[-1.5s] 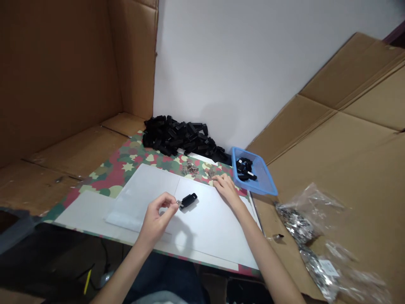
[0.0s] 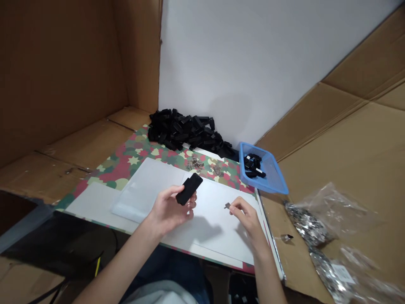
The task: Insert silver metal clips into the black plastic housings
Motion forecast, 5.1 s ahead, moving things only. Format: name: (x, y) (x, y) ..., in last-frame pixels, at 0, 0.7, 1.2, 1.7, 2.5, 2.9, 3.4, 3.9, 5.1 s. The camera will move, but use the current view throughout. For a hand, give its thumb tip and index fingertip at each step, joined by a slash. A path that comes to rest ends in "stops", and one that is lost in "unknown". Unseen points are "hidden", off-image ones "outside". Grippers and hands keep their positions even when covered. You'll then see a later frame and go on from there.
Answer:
black plastic housing: (189, 188) (191, 214) (189, 213) (187, 222) (189, 229) (190, 231) (186, 228) (185, 234) (205, 228)
small silver metal clip: (227, 205) (207, 201) (200, 206) (199, 226) hidden hidden hidden hidden hidden
left hand: (189, 188)/(193, 198) (187, 216)/(188, 212) (187, 216)/(186, 212) (194, 225)/(193, 225) (202, 231)/(195, 235) (202, 231)/(196, 238) (197, 227)/(191, 233) (193, 233)/(188, 237) (191, 164)/(188, 160)
right hand: (231, 205)/(233, 214) (212, 203)/(212, 213) (209, 208)/(206, 205) (200, 226)/(198, 224) (201, 234)/(197, 230) (201, 236)/(199, 232) (199, 233)/(198, 232) (197, 237)/(204, 238) (216, 235)/(216, 229)

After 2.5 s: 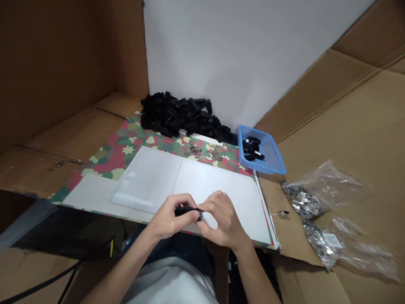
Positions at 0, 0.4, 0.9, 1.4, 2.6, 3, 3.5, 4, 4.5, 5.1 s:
black plastic housing: (189, 212) (189, 214) (186, 212) (184, 218) (204, 210) (211, 210) (212, 208) (206, 209) (207, 223) (206, 215)
small silver metal clip: hidden hidden hidden hidden hidden hidden hidden (191, 181) (189, 191) (185, 204)
left hand: (202, 213)/(195, 217) (202, 214)/(196, 220) (197, 210)/(191, 216) (193, 215)/(188, 220) (188, 150)/(185, 146) (186, 152)/(184, 148) (192, 146)/(191, 147) (195, 176)/(190, 184) (199, 204)/(200, 210) (183, 203)/(182, 208)
right hand: (201, 216)/(197, 213) (201, 217)/(199, 215) (199, 215)/(198, 215) (198, 219)/(204, 220) (216, 216)/(216, 210) (221, 215)/(222, 211) (223, 213)/(224, 209) (217, 211)/(218, 206) (223, 214)/(213, 211) (215, 221)/(217, 211)

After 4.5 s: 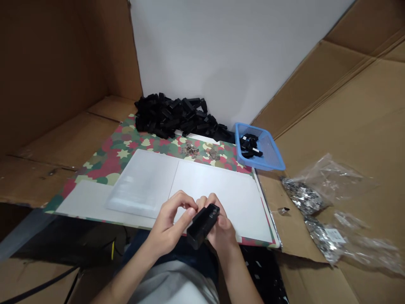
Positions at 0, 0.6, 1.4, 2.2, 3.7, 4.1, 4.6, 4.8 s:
black plastic housing: (203, 225) (202, 217) (204, 220) (201, 228) (185, 242) (187, 244) (188, 248) (188, 248)
small silver metal clip: (183, 193) (180, 207) (188, 219) hidden hidden hidden hidden hidden
left hand: (194, 207)/(196, 212) (177, 206)/(177, 212) (174, 227)/(187, 226) (184, 213)/(186, 219) (179, 249)/(188, 242) (181, 252)/(189, 246) (184, 255)/(191, 249) (184, 255)/(191, 251)
right hand: (218, 216)/(210, 213) (211, 224)/(213, 213) (211, 225)/(213, 216) (209, 234)/(214, 225) (184, 244)/(188, 238) (187, 247)/(191, 240) (188, 250)/(192, 243) (188, 251)/(192, 243)

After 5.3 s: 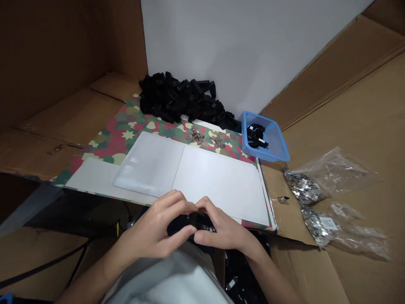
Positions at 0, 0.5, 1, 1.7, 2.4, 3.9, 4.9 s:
black plastic housing: (201, 220) (206, 206) (209, 222) (209, 229) (208, 200) (203, 188) (197, 192)
left hand: (188, 221)/(195, 209) (192, 206)/(199, 196) (195, 225)/(205, 214) (193, 237)/(200, 224) (172, 200)/(178, 193) (171, 198)/(172, 202) (190, 195)/(188, 199)
right hand: (194, 231)/(195, 213) (203, 203)/(198, 201) (204, 227)/(199, 218) (203, 237)/(199, 230) (201, 197)/(199, 198) (198, 188)/(199, 188) (205, 180)/(190, 185)

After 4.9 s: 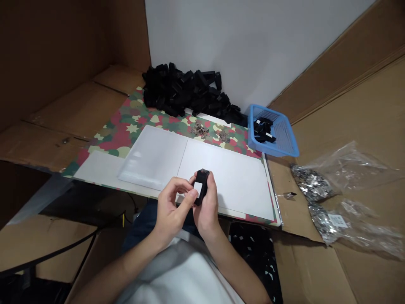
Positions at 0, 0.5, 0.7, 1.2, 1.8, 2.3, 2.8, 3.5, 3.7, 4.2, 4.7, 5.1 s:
black plastic housing: (201, 186) (203, 184) (202, 186) (199, 196) (200, 206) (204, 203) (210, 192) hidden hidden hidden hidden hidden
small white label: (197, 189) (200, 186) (201, 190) (199, 205) hidden hidden (210, 196) hidden hidden hidden hidden hidden
left hand: (195, 189)/(192, 193) (197, 188)/(194, 191) (202, 193)/(194, 175) (202, 194)/(199, 181) (194, 207)/(203, 199) (192, 201)/(199, 192) (184, 187)/(187, 174) (172, 178)/(175, 174) (169, 181)/(173, 177) (158, 187)/(163, 182) (183, 176)/(187, 172) (197, 164)/(199, 157)
right hand: (209, 174)/(195, 179) (211, 174)/(198, 178) (209, 172)/(195, 180) (203, 180)/(193, 192) (202, 202)/(193, 204) (204, 189)/(197, 200) (210, 180)/(202, 191) (278, 113)/(275, 116) (227, 114)/(229, 114) (220, 110)/(222, 107) unknown

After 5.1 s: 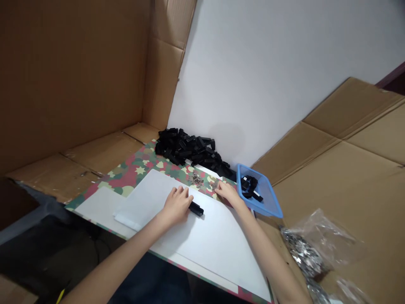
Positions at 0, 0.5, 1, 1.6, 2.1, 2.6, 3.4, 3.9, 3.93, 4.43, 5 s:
black plastic housing: (194, 208) (191, 192) (178, 198) (189, 218) (188, 223) (191, 237) (189, 236) (185, 244) (185, 244) (183, 255) (180, 291)
small silver metal clip: hidden hidden (217, 188) (201, 205) (199, 212) (202, 235) hidden hidden hidden hidden hidden
left hand: (191, 213)/(194, 205) (187, 192)/(189, 203) (178, 193)/(182, 194) (190, 207)/(195, 215) (191, 212)/(197, 222) (200, 237)/(197, 241) (199, 238)/(193, 243) (194, 248)/(190, 251) (194, 248)/(189, 251) (196, 250)/(190, 257) (189, 291)/(191, 284)
right hand: (214, 189)/(215, 185) (218, 183)/(220, 186) (217, 189)/(219, 191) (209, 205)/(202, 208) (204, 211)/(201, 204) (200, 239)/(202, 237) (197, 245)/(200, 241) (194, 251)/(199, 252) (194, 250)/(199, 252) (198, 258)/(197, 249) (196, 298)/outside

